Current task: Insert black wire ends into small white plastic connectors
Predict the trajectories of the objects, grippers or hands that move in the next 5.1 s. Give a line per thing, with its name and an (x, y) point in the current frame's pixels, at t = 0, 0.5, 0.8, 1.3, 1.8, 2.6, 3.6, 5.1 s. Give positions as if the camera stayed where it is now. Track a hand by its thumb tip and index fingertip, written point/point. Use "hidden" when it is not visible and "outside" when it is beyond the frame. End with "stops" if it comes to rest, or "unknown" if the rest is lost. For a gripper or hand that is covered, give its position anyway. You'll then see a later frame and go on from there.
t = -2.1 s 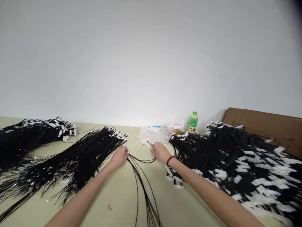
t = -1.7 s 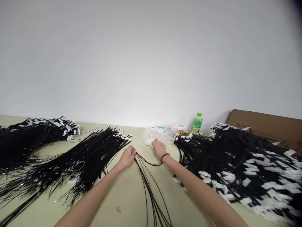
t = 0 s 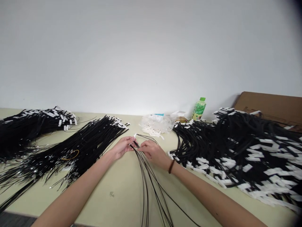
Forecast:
right hand: (144, 151)/(137, 152) (143, 155)/(140, 154) (144, 153)/(140, 152) (160, 122)/(158, 125) (158, 127)/(156, 129) (164, 120)/(162, 121) (146, 149)/(144, 151) (143, 153)/(138, 154)

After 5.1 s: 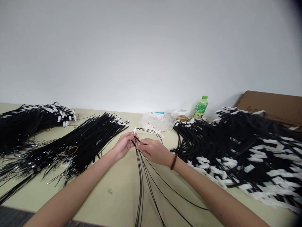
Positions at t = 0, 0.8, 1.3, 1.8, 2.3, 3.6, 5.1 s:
small white plastic connector: (135, 130) (136, 131) (139, 131) (140, 131) (139, 131) (142, 133) (137, 132)
left hand: (136, 134)/(137, 135) (137, 134)/(138, 136) (140, 135)/(142, 137) (141, 135)/(142, 138) (141, 134)/(142, 137) (143, 137)/(143, 142) (138, 135)/(140, 138)
right hand: (142, 150)/(137, 151) (182, 106)/(180, 102) (149, 133)/(151, 137) (149, 134)/(151, 137) (150, 132)/(151, 134) (149, 136)/(149, 138) (159, 124)/(157, 126)

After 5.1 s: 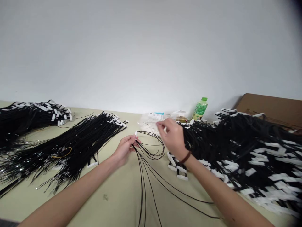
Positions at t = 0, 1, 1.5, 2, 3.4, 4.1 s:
right hand: (159, 125)/(157, 127) (150, 136)/(151, 141) (150, 135)/(150, 139) (150, 135)/(150, 140) (147, 137)/(146, 131) (148, 140)/(145, 140)

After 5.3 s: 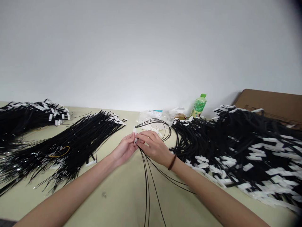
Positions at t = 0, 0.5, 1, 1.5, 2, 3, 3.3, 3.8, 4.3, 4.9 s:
left hand: (137, 133)/(140, 135) (136, 133)/(139, 135) (133, 131)/(135, 132) (132, 132)/(134, 133) (133, 131)/(136, 134) (134, 131)/(136, 134) (134, 131)/(136, 134) (134, 131)/(136, 135) (135, 132)/(136, 136) (138, 134)/(141, 140)
right hand: (140, 145)/(138, 144) (140, 145)/(136, 144) (154, 122)/(151, 124) (148, 130)/(143, 131) (142, 139)/(137, 141) (149, 131)/(147, 134) (149, 132)/(147, 134) (149, 131)/(147, 133) (149, 133)/(147, 135) (144, 136)/(147, 141)

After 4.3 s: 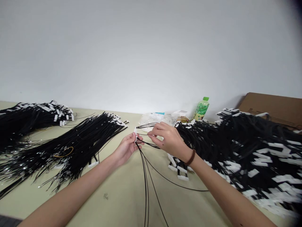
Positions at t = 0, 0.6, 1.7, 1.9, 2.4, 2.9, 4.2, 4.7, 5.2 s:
small white plastic connector: (135, 131) (139, 133) (140, 134) (140, 134) (140, 134) (141, 134) stops
left hand: (138, 134)/(139, 137) (141, 136)/(144, 142) (142, 137)/(143, 142) (142, 137)/(143, 143) (141, 137)/(143, 142) (142, 138)/(143, 143) stops
right hand: (151, 135)/(149, 137) (146, 139)/(150, 143) (145, 140)/(148, 144) stops

